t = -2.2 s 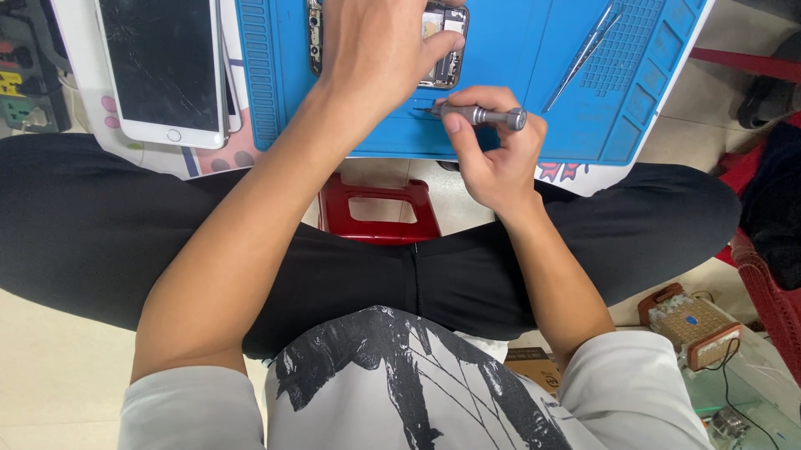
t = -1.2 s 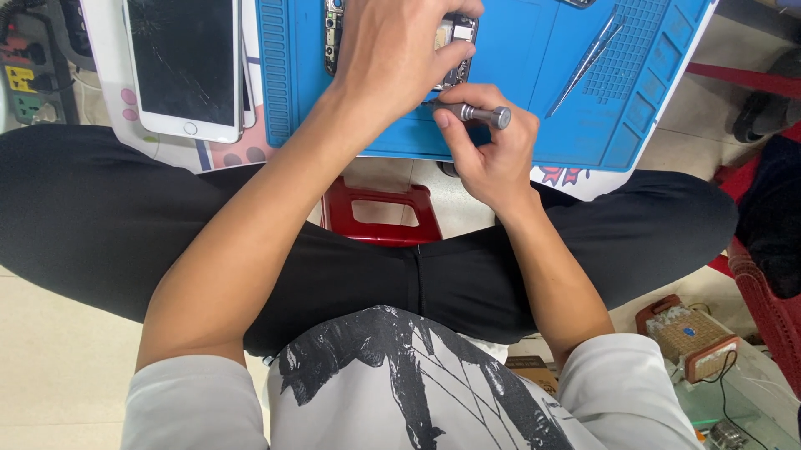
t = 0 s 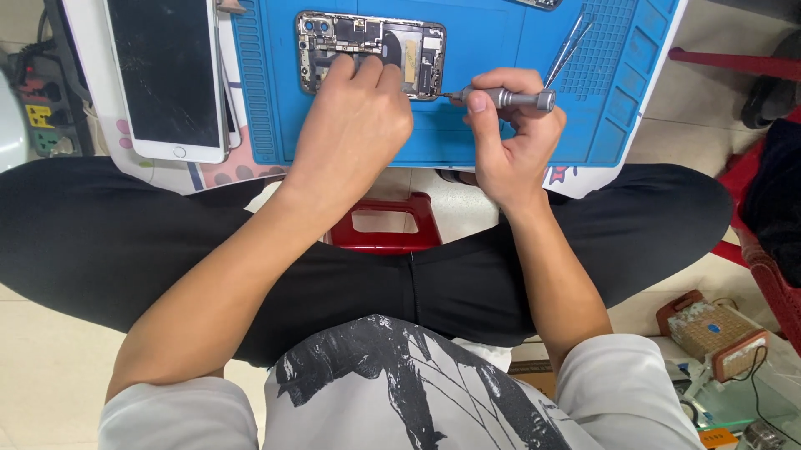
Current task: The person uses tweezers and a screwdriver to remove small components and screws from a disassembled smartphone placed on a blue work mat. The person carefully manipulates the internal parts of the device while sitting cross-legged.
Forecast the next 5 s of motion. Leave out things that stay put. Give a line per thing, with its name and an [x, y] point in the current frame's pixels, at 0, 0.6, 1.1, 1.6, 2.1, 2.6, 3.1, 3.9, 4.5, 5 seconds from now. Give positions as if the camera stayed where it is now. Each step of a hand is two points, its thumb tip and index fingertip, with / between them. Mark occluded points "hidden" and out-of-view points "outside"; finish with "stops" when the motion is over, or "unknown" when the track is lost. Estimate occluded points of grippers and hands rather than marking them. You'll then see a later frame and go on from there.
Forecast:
silver precision screwdriver: [503, 99] [567, 98] [559, 116] [562, 112] [544, 96] [535, 87] [549, 77] [503, 75] [494, 78] [492, 79]
left hand: [363, 96]/[373, 120] [454, 70]/[465, 83] [467, 88]/[473, 93] [474, 94]/[476, 94] [485, 96]/[475, 96] [483, 92]/[482, 90] [467, 72]/[468, 56] [445, 58]/[444, 15] [437, 47]/[445, 14] [437, 49]/[445, 13]
right hand: [478, 92]/[477, 84] [568, 93]/[554, 82] [541, 110]/[539, 94] [543, 106]/[539, 93] [549, 88]/[529, 84] [544, 80]/[518, 78] [553, 68]/[533, 65] [480, 66]/[478, 70] [466, 70]/[470, 71] [462, 71]/[467, 72]

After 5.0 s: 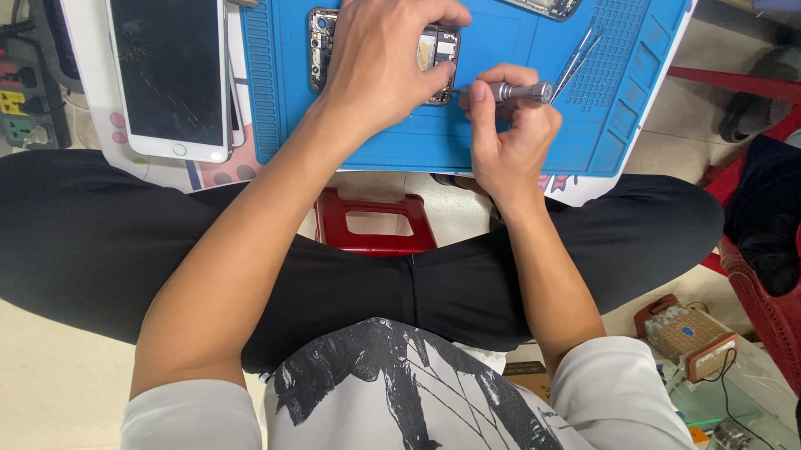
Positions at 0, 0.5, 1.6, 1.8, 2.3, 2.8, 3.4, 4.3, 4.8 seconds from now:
silver precision screwdriver: [508, 91] [492, 98] hidden hidden [517, 83] [549, 75] [470, 121] [445, 129] [448, 133]
left hand: [449, 58]/[461, 23] [453, 60]/[458, 24] [450, 63]/[454, 33] [452, 60]/[456, 27] [455, 54]/[460, 26] [458, 49]/[461, 25] [454, 46]/[461, 27] [406, 66]/[440, 62] [410, 71]/[444, 54]
right hand: [479, 83]/[482, 84] [454, 86]/[463, 81] [470, 67]/[455, 42] [490, 62]/[461, 61] [502, 61]/[506, 51] [524, 63]/[522, 69] [481, 112]/[456, 78] [478, 124]/[452, 78] [474, 128]/[450, 80]

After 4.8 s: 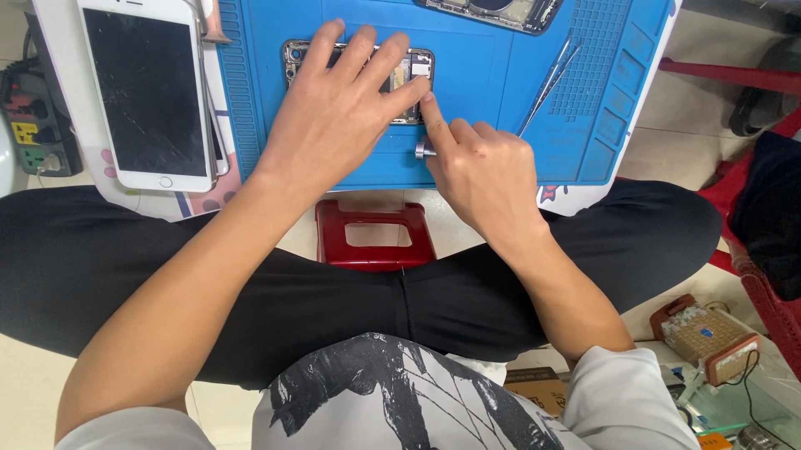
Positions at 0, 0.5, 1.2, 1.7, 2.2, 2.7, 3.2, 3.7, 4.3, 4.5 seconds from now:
silver precision screwdriver: [428, 150] [423, 145] [523, 113] [522, 115] [449, 134] [476, 124] [508, 120] [531, 110] [538, 126] [538, 125]
left hand: [385, 92]/[415, 75] [358, 81]/[414, 81] [370, 77]/[420, 82] [373, 80]/[418, 81] [371, 84]/[411, 84] [373, 111]/[365, 132] [387, 124]/[383, 140] [405, 133]/[402, 130] [446, 115]/[450, 118] [446, 115]/[450, 120]
right hand: [454, 143]/[426, 98] [455, 137]/[430, 98] [504, 104]/[479, 103] [507, 102]/[496, 106] [432, 125]/[429, 128] [461, 112]/[451, 115] [501, 104]/[487, 106] [538, 95]/[511, 96] [507, 120]/[510, 107] [509, 118]/[511, 108]

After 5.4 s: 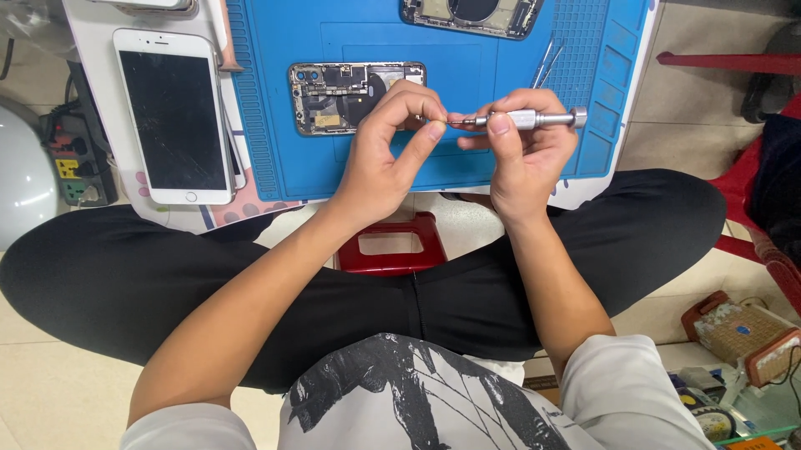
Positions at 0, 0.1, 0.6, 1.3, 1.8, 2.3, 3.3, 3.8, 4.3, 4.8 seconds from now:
silver precision screwdriver: [523, 120] [522, 119] [514, 113] [507, 109] [535, 81] [559, 69] hidden hidden hidden hidden
left hand: [439, 121]/[443, 125] [441, 123]/[444, 126] [450, 124]/[444, 127] [447, 118]/[443, 113] [407, 79]/[411, 71] [415, 121]/[397, 69] [419, 146]/[404, 91] [447, 167]/[431, 134] [326, 194]/[294, 192] [341, 210]/[304, 205]
right hand: [494, 114]/[497, 108] [497, 113]/[498, 107] [497, 106]/[490, 106] [494, 101]/[487, 102] [516, 68]/[515, 66] [533, 57]/[537, 51] [747, 224]/[764, 210] [543, 315]/[546, 319] [519, 288]/[527, 274] [567, 284]/[584, 282]

